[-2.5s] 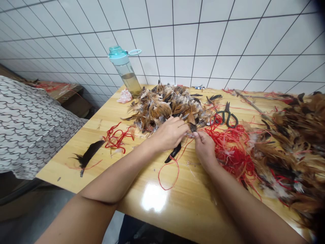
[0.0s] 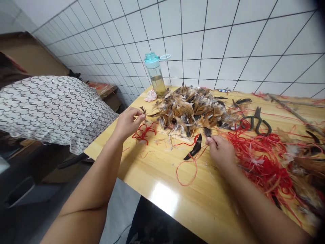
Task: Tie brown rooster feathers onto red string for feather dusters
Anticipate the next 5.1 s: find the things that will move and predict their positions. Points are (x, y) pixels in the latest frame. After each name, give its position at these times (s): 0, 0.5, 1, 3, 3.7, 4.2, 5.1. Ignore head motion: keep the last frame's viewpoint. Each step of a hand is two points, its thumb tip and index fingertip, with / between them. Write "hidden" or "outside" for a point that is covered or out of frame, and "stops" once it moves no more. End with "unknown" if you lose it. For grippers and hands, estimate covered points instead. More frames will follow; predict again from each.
small bunch of brown and dark feathers: (207, 132) (207, 133) (214, 129) (231, 123) (228, 125) (225, 125) hidden
small dark feather scrap: (143, 110) (143, 96) hidden hidden hidden hidden hidden
left hand: (144, 116)/(143, 119) (145, 101)/(145, 104) (170, 107)/(172, 104) (215, 130)/(215, 131) (218, 127)/(215, 129) (216, 119)/(223, 118) (207, 122)/(209, 124)
right hand: (209, 139)/(207, 145) (209, 138)/(208, 145) (214, 135)/(212, 141) (228, 129)/(222, 136) (225, 131)/(220, 138) (220, 133)/(218, 138) unknown

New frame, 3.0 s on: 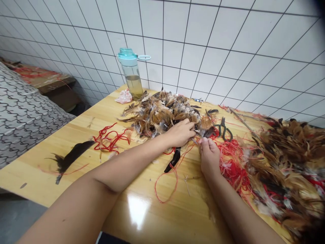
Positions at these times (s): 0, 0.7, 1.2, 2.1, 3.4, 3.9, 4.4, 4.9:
left hand: (193, 137)/(192, 137) (196, 135)/(193, 137) (195, 127)/(200, 126) (186, 129)/(188, 131) (190, 131)/(189, 135) (191, 132)/(190, 134) (192, 123)/(194, 124) (202, 138)/(200, 142)
right hand: (205, 137)/(199, 143) (202, 139)/(197, 144) (198, 140)/(195, 145) unknown

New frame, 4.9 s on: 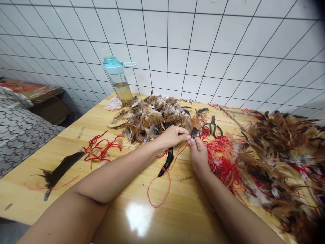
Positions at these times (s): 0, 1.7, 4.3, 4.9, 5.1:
small bunch of brown and dark feathers: (194, 129) hidden (203, 126) stops
left hand: (191, 137)/(190, 142) (187, 126)/(184, 127) (185, 123)/(187, 124) (182, 123)/(183, 122) (188, 133)/(181, 133)

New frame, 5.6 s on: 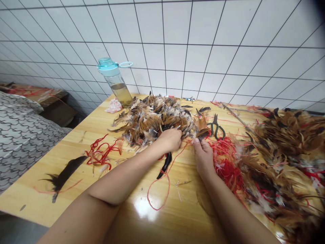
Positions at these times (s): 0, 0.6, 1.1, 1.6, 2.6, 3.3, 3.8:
left hand: (179, 138)/(178, 140) (195, 136)/(188, 136) (195, 138)/(189, 138) (190, 127)/(185, 129) (194, 134)/(194, 135) (194, 135)/(192, 139) (194, 141)/(189, 144)

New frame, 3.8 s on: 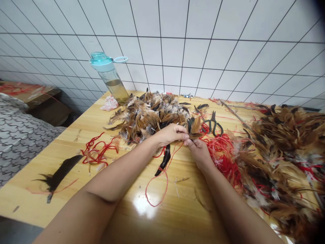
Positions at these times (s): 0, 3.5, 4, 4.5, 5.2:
left hand: (192, 138)/(187, 141) (167, 136)/(172, 135) (174, 140)/(176, 143) (174, 128)/(175, 126) (183, 135)/(182, 128)

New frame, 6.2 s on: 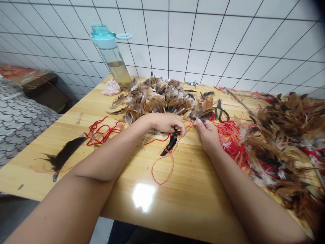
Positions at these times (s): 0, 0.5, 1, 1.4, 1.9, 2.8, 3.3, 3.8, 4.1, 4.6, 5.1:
curved black feather: (171, 144) (171, 144) (171, 144) (171, 144) (171, 144) (171, 144) (172, 138) (176, 135) (175, 139) (172, 139) (172, 139)
left hand: (174, 131)/(182, 138) (188, 110)/(182, 109) (192, 113)/(188, 111) (193, 111)/(188, 109) (193, 111)/(189, 110) (178, 103)/(180, 102) (174, 122)/(173, 121) (176, 112)/(178, 114) (184, 115)/(186, 118) (189, 118)/(187, 119) (186, 107)/(187, 108)
right hand: (196, 119)/(195, 125) (195, 120)/(194, 125) (190, 122)/(189, 124) (191, 122)/(191, 125) (193, 121)/(194, 126) (199, 117)/(198, 123) (197, 118)/(196, 124) (197, 120)/(195, 125) (195, 120)/(194, 125) (191, 122)/(192, 127) (194, 121)/(193, 123)

